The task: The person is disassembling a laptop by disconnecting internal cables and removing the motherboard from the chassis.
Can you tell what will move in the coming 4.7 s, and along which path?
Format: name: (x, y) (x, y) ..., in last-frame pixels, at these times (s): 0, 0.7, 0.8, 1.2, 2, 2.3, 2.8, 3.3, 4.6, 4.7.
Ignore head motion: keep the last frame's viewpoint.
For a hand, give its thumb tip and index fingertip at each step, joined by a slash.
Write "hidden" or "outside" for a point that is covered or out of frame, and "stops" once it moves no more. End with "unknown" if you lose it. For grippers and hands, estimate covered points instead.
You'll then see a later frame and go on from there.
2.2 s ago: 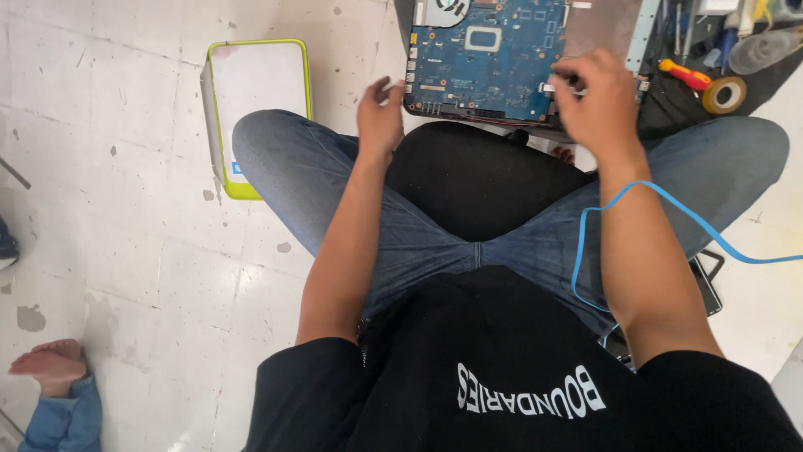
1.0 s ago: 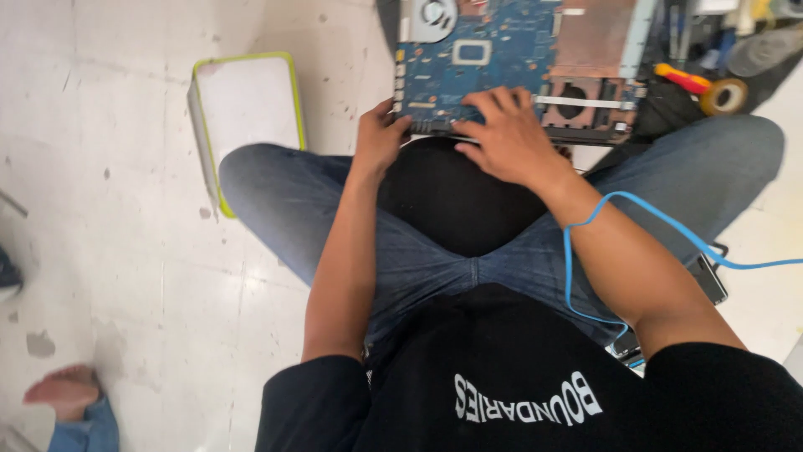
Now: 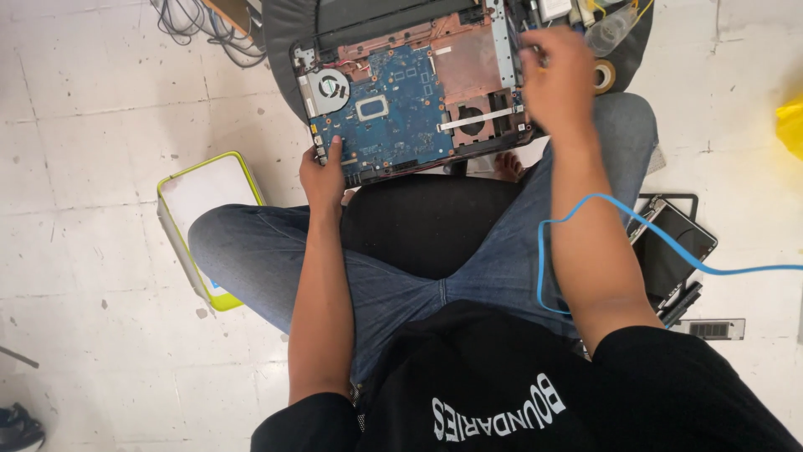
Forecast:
open laptop chassis with blue motherboard: (412, 93) (407, 91) (402, 87) (393, 89) (395, 106) (367, 119) (350, 116) (376, 92) (388, 84) (391, 82)
left hand: (336, 139)/(314, 148) (320, 138)/(339, 163) (316, 140)/(335, 171) (314, 146)/(313, 163) (314, 150)/(296, 161) (283, 162)/(277, 181) (286, 176)/(273, 192) (307, 153)/(293, 164) (323, 138)/(302, 151) (322, 138)/(302, 152)
right hand: (523, 55)/(518, 41) (527, 83)/(533, 86) (523, 81)/(529, 73) (509, 86)/(517, 71) (502, 129)/(515, 114) (474, 139)/(489, 121) (550, 82)/(548, 74) (562, 111)/(569, 93) (562, 96)/(568, 94) (558, 96)/(566, 93)

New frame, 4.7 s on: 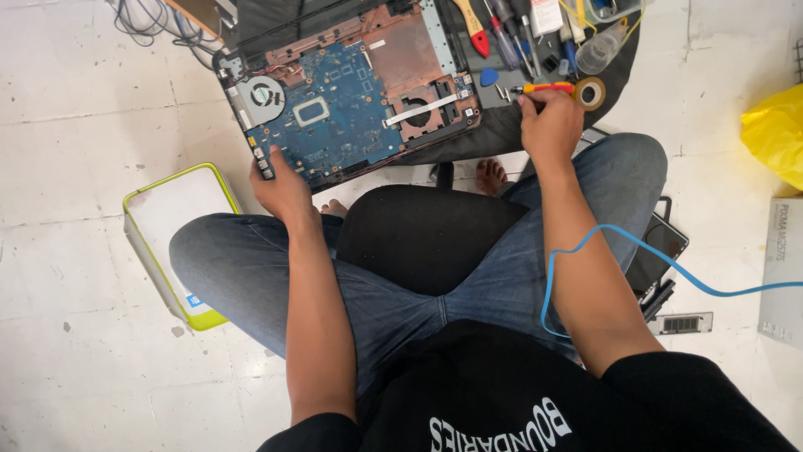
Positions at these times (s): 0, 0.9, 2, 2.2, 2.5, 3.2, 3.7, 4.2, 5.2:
red and yellow screwdriver: (546, 88) (544, 87) (561, 87) (486, 139) (436, 182) (443, 183) (444, 178) (440, 170) (420, 175)
small metal screwdriver bit: hidden hidden hidden (562, 98) (562, 98) (558, 100) (543, 100) (446, 158) (422, 166)
left hand: (273, 149)/(255, 163) (272, 153)/(256, 162) (273, 142)/(238, 141) (351, 145)/(338, 127) (437, 164)/(428, 144) (449, 171)/(443, 151) (452, 177)/(442, 152) (457, 176)/(444, 158) (437, 180)/(426, 164)
right hand: (519, 99)/(527, 95) (542, 93)/(551, 78) (559, 91)/(562, 78) (489, 143)/(490, 121) (434, 186)/(427, 166) (560, 106)/(564, 102) (540, 105)/(542, 102) (450, 157)/(449, 143) (429, 162)/(426, 156)

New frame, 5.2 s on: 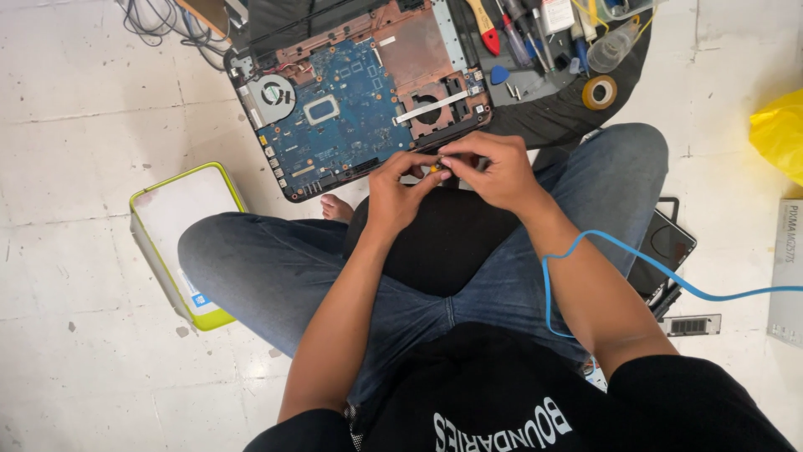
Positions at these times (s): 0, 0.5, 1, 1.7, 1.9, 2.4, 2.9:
red and yellow screwdriver: (434, 169) (427, 169) (447, 219) (442, 244) stops
small metal screwdriver bit: (439, 158) (429, 159) (561, 62) hidden hidden hidden hidden
small metal screwdriver bit: (517, 93) (517, 93) (517, 93) (517, 93) (513, 93) (536, 80) (499, 133)
left hand: (450, 176)/(439, 159) (431, 175)/(426, 164) (453, 208)/(455, 174) (447, 232)/(448, 201) (448, 228)/(447, 199) (455, 213)/(450, 190) (463, 183)/(461, 161)
right hand: (443, 157)/(440, 150) (432, 162)/(427, 151) (550, 72)/(551, 66) (520, 97)/(520, 90) (514, 96)/(515, 89) (527, 80)/(529, 76) (498, 136)/(517, 110)

